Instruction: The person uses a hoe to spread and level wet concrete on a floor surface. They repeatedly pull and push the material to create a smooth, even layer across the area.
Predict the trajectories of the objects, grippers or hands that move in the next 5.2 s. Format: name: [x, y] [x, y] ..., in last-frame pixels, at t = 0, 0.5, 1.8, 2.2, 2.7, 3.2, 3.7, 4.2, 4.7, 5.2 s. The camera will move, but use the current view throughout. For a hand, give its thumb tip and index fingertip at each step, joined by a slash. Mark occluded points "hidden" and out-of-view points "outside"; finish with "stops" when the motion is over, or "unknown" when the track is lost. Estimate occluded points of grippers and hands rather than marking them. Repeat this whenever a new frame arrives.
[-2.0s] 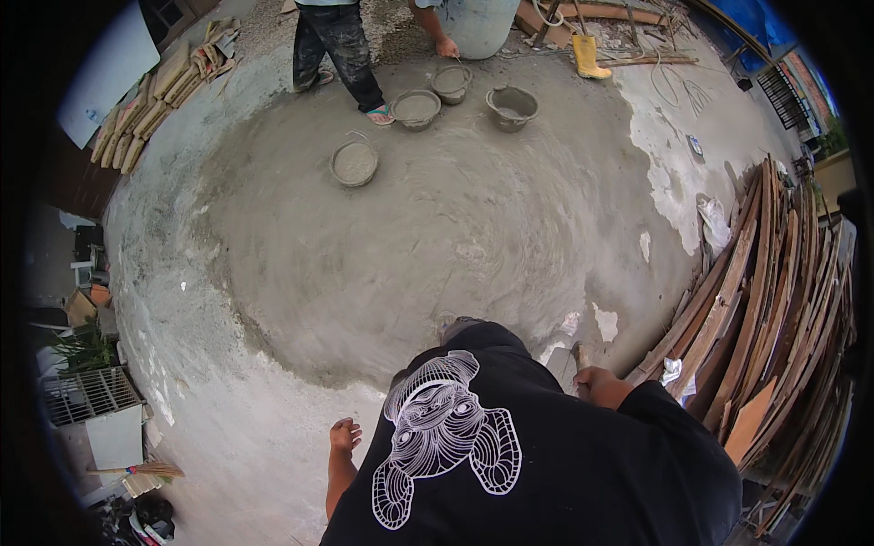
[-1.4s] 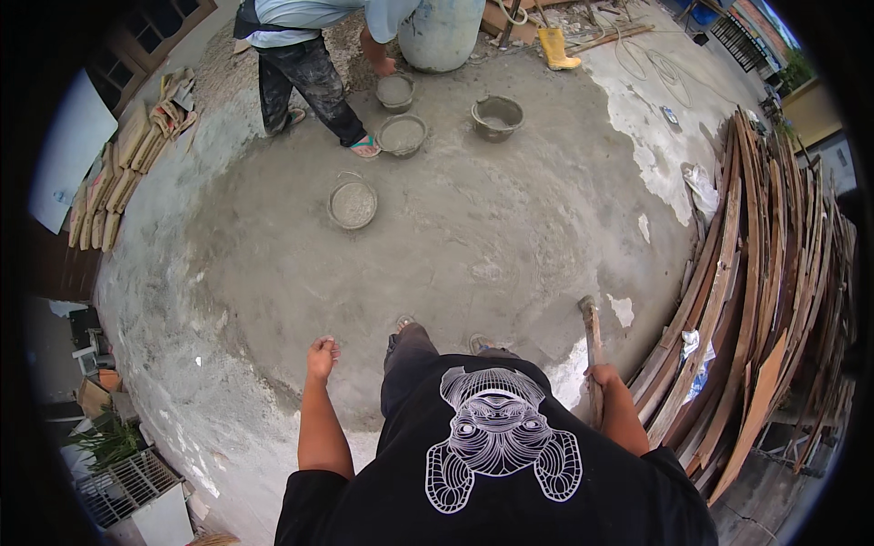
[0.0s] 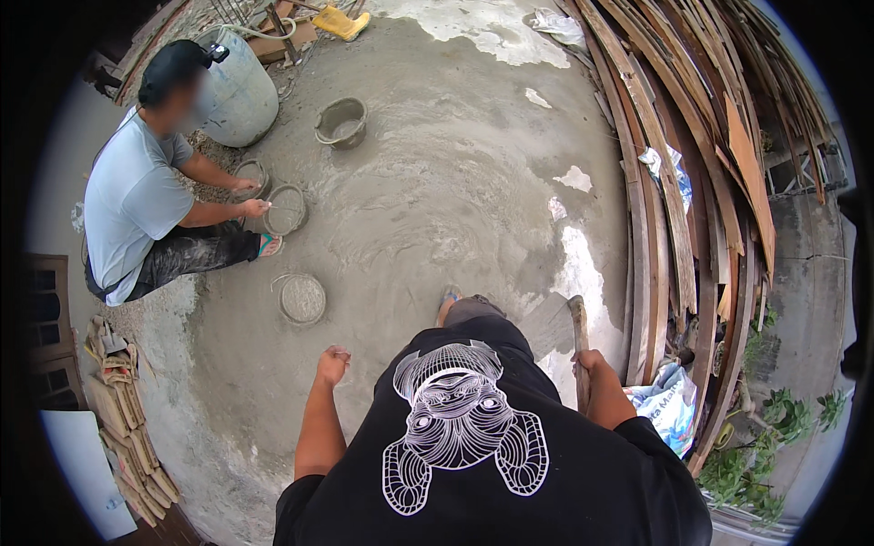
wooden-handled hoe: [582, 341] [569, 301] hidden [531, 380] [544, 284] [535, 240] [476, 235] [446, 250] [469, 262] [410, 228]
left hand: [346, 353]/[348, 349] [325, 297]/[325, 290] [338, 133]/[341, 128] [280, 275]/[276, 278] [482, 270]/[472, 264] [471, 251]/[476, 245] [394, 227]/[399, 226] [354, 234]/[360, 229] [411, 232]/[414, 234] [323, 208]/[327, 204]
right hand: [572, 357]/[573, 361] [555, 315]/[558, 322] [479, 404]/[479, 410] [514, 393]/[513, 401] [535, 285]/[533, 290] [527, 246]/[525, 250] [464, 238]/[462, 245] [427, 243]/[431, 247] [473, 270]/[470, 277] [394, 219]/[399, 226]

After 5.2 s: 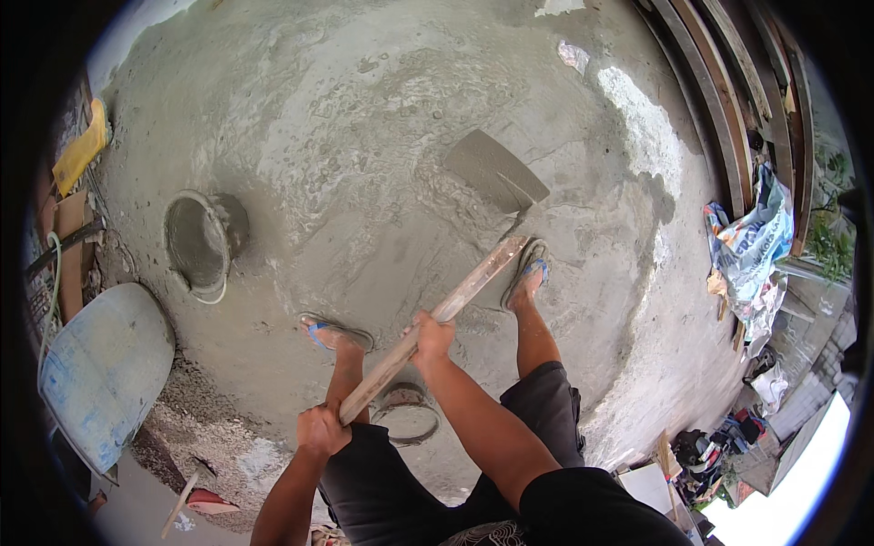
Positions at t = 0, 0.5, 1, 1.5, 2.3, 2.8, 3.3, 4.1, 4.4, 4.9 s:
wooden-handled hoe: [457, 298] [507, 157] [486, 246] [461, 122] [393, 116] [400, 206] [362, 225] [435, 276] [395, 258] [246, 363]
left hand: [344, 416]/[339, 403] [439, 278]/[438, 267] [448, 404]/[438, 397] [444, 244]/[440, 234] [395, 258]/[386, 250] [428, 354]/[418, 345] [406, 376]/[395, 370] [504, 412]/[492, 406] [486, 411]/[471, 402] [353, 406]/[350, 404]
right hand: [423, 305]/[435, 301] [495, 159]/[510, 165] [458, 279]/[463, 279] [454, 123]/[472, 124] [385, 129]/[399, 124] [393, 234]/[404, 228] [363, 259]/[373, 247] [442, 322]/[449, 312] [405, 337]/[406, 320] [266, 379]/[264, 367]

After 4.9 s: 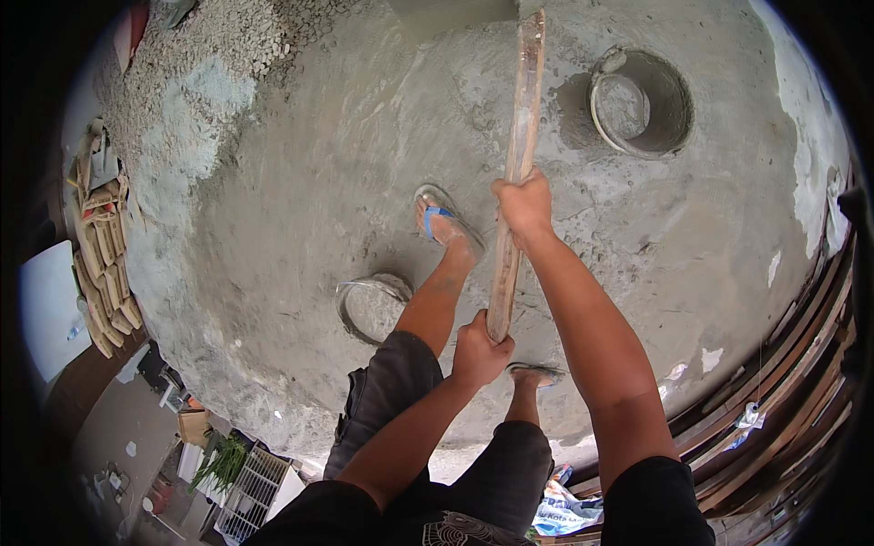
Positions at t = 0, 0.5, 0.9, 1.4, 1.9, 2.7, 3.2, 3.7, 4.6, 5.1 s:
wooden-handled hoe: [519, 153] [550, 215] [587, 310] [663, 291] [606, 304] [632, 454] [637, 424] [651, 425] [823, 339] [594, 165]
left hand: [508, 336]/[498, 324] [588, 359]/[578, 354] [586, 445]/[580, 437] [577, 386]/[577, 373] [522, 419]/[519, 410] [609, 513]/[607, 482] [649, 477]/[651, 453] [677, 496]/[672, 465] unknown
right hand: [500, 187]/[511, 180] [545, 250]/[553, 240] [578, 353]/[585, 342] [641, 298]/[644, 298] [578, 324]/[584, 323] [630, 425]/[626, 423] [633, 391]/[626, 387] [640, 377]/[630, 374] [796, 226]/[776, 223] [559, 176]/[581, 173]

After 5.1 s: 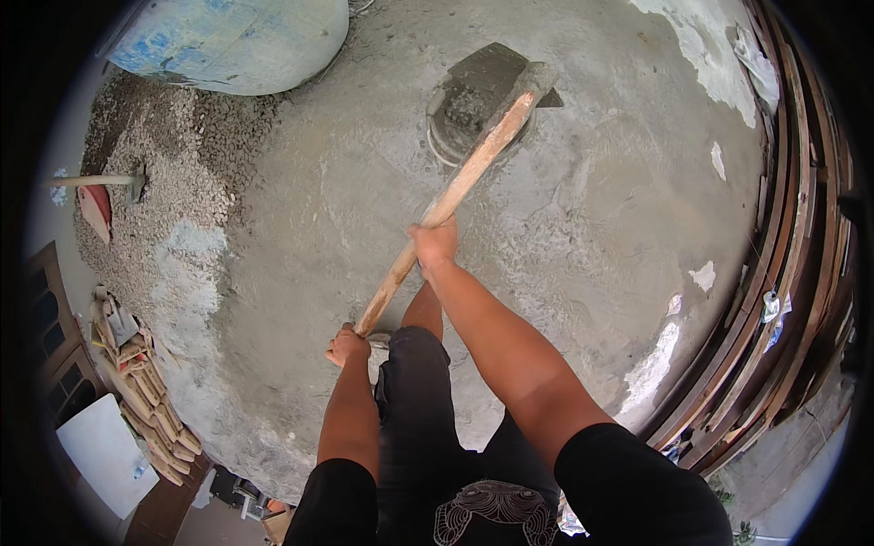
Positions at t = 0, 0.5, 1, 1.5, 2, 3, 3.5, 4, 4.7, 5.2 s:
wooden-handled hoe: [453, 194] [619, 318] [660, 345] [634, 334] [647, 321] [444, 212] [592, 261] [618, 275] [574, 353] [639, 368]
left hand: [357, 345]/[344, 322] [526, 450]/[540, 398] [660, 370]/[655, 345] [658, 376]/[645, 346] [712, 393]/[668, 349] [346, 355]/[345, 333] [507, 384]/[511, 341] [601, 382]/[603, 362] [604, 428]/[599, 420] outside/[630, 533]
right hand: [414, 225]/[434, 211] [613, 299]/[611, 300] [668, 323]/[663, 323] [628, 300]/[620, 299] [623, 275]/[618, 283] [401, 239]/[429, 229] [595, 227]/[594, 229] [611, 242]/[611, 244] [553, 321]/[547, 318] [614, 300]/[611, 300]

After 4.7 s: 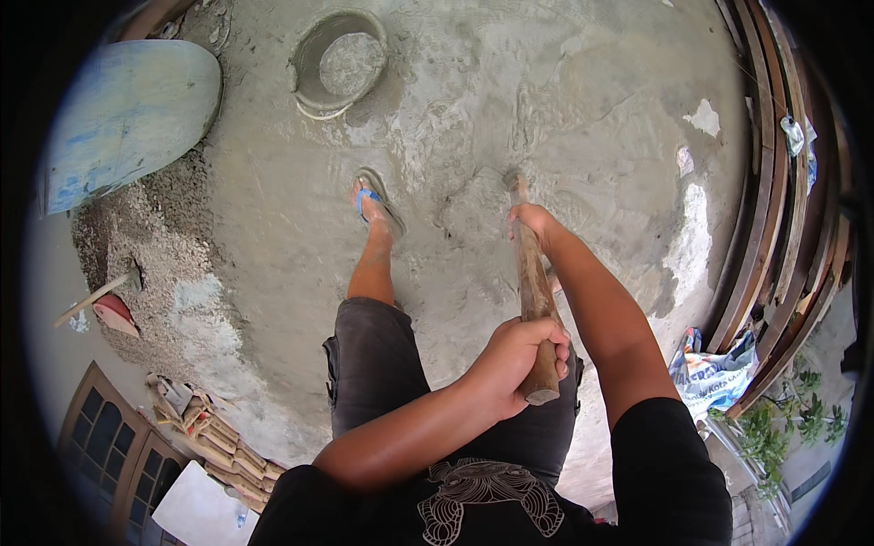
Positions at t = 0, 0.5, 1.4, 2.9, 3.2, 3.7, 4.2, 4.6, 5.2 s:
wooden-handled hoe: [527, 246] [429, 207] [367, 153] [546, 269] [522, 237] [191, 189] [345, 148] [520, 149] [586, 175]
left hand: [565, 340]/[562, 329] outside [317, 354]/[311, 318] [572, 368]/[559, 314] [546, 422]/[544, 310] [176, 497]/[151, 356] [327, 319]/[317, 287] [454, 341]/[458, 292] [547, 286]/[553, 219]
right hand: [508, 219]/[509, 219] [469, 142]/[480, 145] [334, 166]/[346, 154] [535, 238]/[527, 239] [512, 198]/[506, 200] [283, 85]/[303, 88] [300, 180]/[309, 167] [517, 118]/[521, 121] [585, 150]/[586, 156]

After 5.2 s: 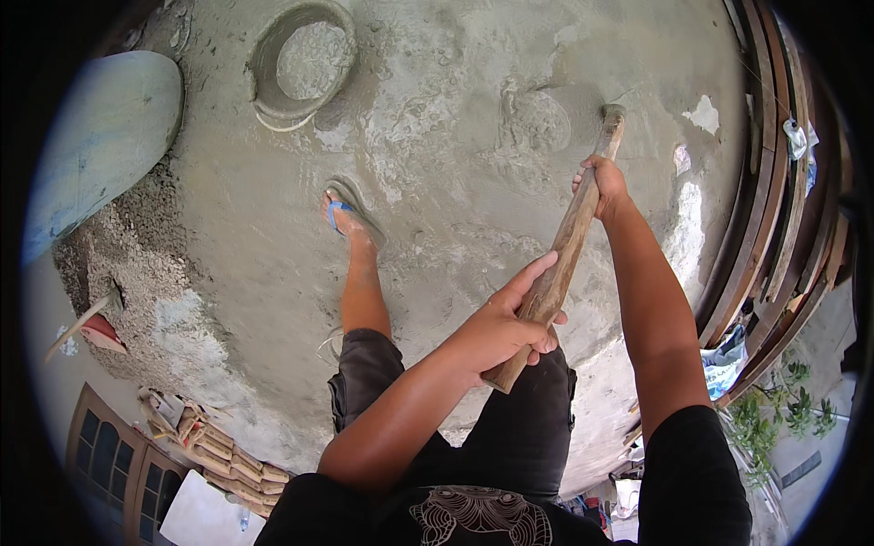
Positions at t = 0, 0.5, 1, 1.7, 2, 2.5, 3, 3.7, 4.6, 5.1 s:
wooden-handled hoe: [587, 198] [427, 250] [247, 302] [257, 168] [421, 119] [495, 160] [448, 87] [469, 207] [462, 253] [613, 258]
left hand: [542, 347]/[550, 259] [348, 399]/[374, 305] unknown
right hand: [584, 160]/[583, 165] [445, 207]/[443, 211] [336, 172]/[351, 173] [226, 203]/[246, 179] [424, 80]/[435, 78] [475, 174]/[482, 172] [435, 85]/[438, 91] [456, 234]/[468, 230] [437, 255]/[440, 255] [614, 225]/[614, 226]

